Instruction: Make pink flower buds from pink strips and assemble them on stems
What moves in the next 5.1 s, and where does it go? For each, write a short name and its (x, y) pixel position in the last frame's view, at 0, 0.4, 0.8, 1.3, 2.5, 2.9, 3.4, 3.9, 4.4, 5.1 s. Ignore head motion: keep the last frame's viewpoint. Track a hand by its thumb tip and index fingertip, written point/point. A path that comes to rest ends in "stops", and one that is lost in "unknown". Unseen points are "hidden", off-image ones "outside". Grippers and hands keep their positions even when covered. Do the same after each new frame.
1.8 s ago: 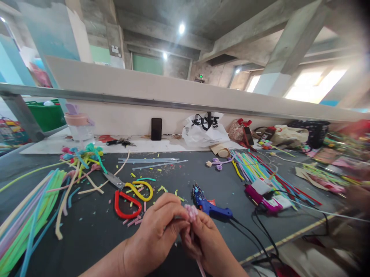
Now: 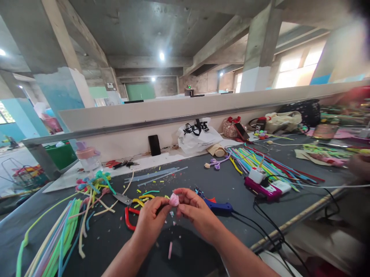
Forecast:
pink pipe-cleaner flower bud with stem: (174, 200) (177, 207) (172, 206) (173, 209) (174, 211) (175, 213) (175, 215) (175, 214) (172, 212) (172, 211)
left hand: (172, 205)/(174, 207) (172, 206)/(174, 214) (173, 208)/(173, 212) (173, 211)/(170, 217) (174, 212)/(172, 219) (175, 212)/(172, 220) (174, 214)/(171, 220) (174, 213)/(171, 220) (172, 212)/(168, 223) (171, 212)/(168, 220)
right hand: (178, 206)/(176, 194) (180, 208)/(176, 202) (182, 203)/(179, 196) (184, 214)/(178, 212) (177, 213)/(176, 216) (179, 212)/(180, 217) (181, 215)/(178, 222) (180, 215)/(176, 219) (185, 213)/(180, 214) (181, 215)/(178, 218)

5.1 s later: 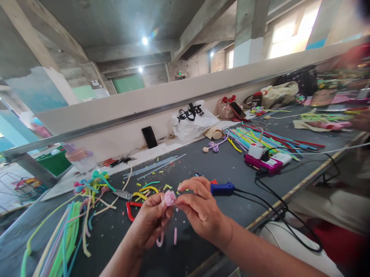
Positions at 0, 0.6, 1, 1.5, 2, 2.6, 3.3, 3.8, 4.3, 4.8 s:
left hand: (170, 200)/(168, 209) (173, 204)/(172, 204) (173, 202)/(173, 202) (173, 202)/(175, 200) (174, 201)/(171, 201) (171, 198)/(170, 205) (167, 199)/(169, 208) stops
right hand: (180, 201)/(176, 205) (182, 202)/(177, 203) (181, 201)/(178, 200) (180, 196)/(179, 196) (183, 192)/(183, 194) (178, 198)/(177, 203) (176, 200)/(173, 205) (176, 203)/(173, 209) (179, 198)/(171, 198) (177, 200)/(175, 204)

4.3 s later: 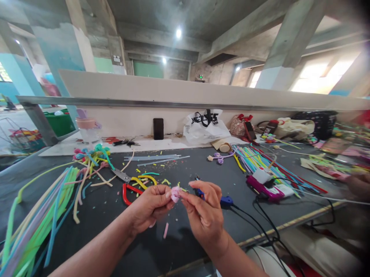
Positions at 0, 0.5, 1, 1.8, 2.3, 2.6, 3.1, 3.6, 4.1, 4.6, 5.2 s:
pink pipe-cleaner flower bud with stem: (176, 195) (176, 197) (175, 197) (177, 196) (178, 195) (176, 194) (180, 188) (177, 191) (177, 191) (177, 193) (182, 193)
left hand: (174, 192)/(172, 202) (174, 194)/(170, 203) (174, 196)/(173, 205) (173, 190)/(171, 192) (175, 194)/(173, 198) (174, 192)/(173, 196) (170, 189)/(171, 189) (173, 194)/(176, 193) (173, 191)/(171, 196) (176, 198)/(175, 203) (169, 194)/(173, 194)
right hand: (187, 197)/(180, 194) (183, 198)/(181, 201) (182, 208)/(185, 185) (178, 199)/(175, 200) (179, 196)/(179, 207) (178, 196)/(176, 199) (179, 191)/(178, 203) (177, 192)/(176, 207) (178, 194)/(178, 208) (179, 196)/(179, 210) (181, 195)/(182, 210)

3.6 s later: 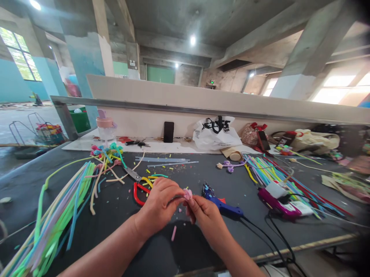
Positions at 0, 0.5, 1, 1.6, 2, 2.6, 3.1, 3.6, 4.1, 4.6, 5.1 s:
pink pipe-cleaner flower bud with stem: (188, 195) (187, 196) (188, 198) (194, 198) (189, 198) (190, 199) (192, 200) (193, 203) (196, 200) (191, 200) (191, 200)
left hand: (184, 198)/(188, 198) (184, 195)/(182, 200) (187, 203)/(186, 207) (182, 198)/(186, 198) (185, 204)/(187, 204) (186, 205)/(188, 210) (184, 203)/(186, 200) (184, 206)/(190, 206) (181, 205)/(187, 206) (183, 204)/(190, 202) (185, 205)/(190, 202)
right hand: (188, 197)/(186, 211) (189, 199)/(188, 213) (190, 201)/(189, 215) (193, 200)/(192, 216) (189, 201)/(191, 217) (191, 201)/(189, 215) (193, 202)/(190, 217) (193, 208)/(188, 218) (197, 201)/(191, 216) (191, 203)/(190, 221) (190, 203)/(190, 223)

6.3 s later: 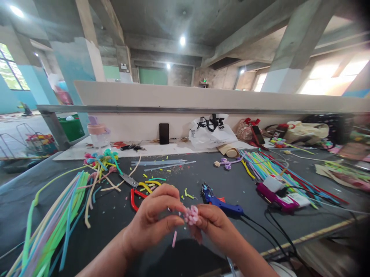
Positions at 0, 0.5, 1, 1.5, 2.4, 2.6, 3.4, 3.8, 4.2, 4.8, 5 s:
pink pipe-cleaner flower bud with stem: (193, 215) (191, 228) (189, 231) (190, 234) (184, 232) (185, 231) (188, 227) (197, 234) (195, 205) (188, 186) (188, 187)
left hand: (182, 218)/(186, 215) (189, 224)/(189, 227) (185, 229)/(191, 230) (186, 232)/(192, 235) (182, 230)/(180, 235) (182, 229)/(178, 236) (185, 222)/(182, 230) (189, 224)/(191, 227) (196, 232)/(198, 204) (194, 194)/(197, 188) (189, 192)/(194, 193)
right hand: (194, 217)/(194, 238) (192, 230)/(194, 247) (191, 234)/(194, 253) (192, 235)/(191, 256) (187, 234)/(190, 252) (186, 233)/(190, 251) (188, 231)/(193, 250) (196, 235)/(190, 242) (195, 210)/(195, 216) (206, 206)/(202, 202) (205, 200)/(202, 198)

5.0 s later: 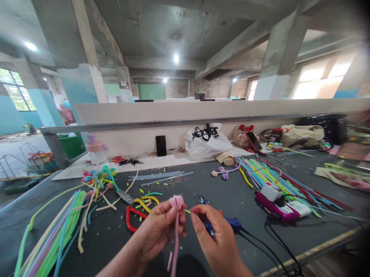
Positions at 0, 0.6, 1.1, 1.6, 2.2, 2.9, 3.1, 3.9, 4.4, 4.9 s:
pink pipe-cleaner flower bud with stem: (176, 203) (179, 223) (181, 225) (182, 216) (183, 214) (182, 215) (182, 217) (181, 219) (179, 213) (164, 195)
left hand: (177, 208)/(183, 208) (178, 227)/(180, 226) (179, 227)/(180, 231) (178, 220)/(177, 223) (181, 221)/(177, 226) (182, 219)/(182, 221) (179, 218)/(177, 228) (177, 222)/(176, 221) (177, 219)/(175, 215) (164, 200)/(163, 204)
right hand: (194, 215)/(190, 214) (189, 228)/(184, 213) (188, 226)/(183, 219) (192, 215)/(188, 208) (190, 217)/(189, 217) (189, 219)/(186, 217) (194, 216)/(192, 209) (193, 212)/(190, 207) (187, 223)/(184, 211) (194, 207)/(195, 207)

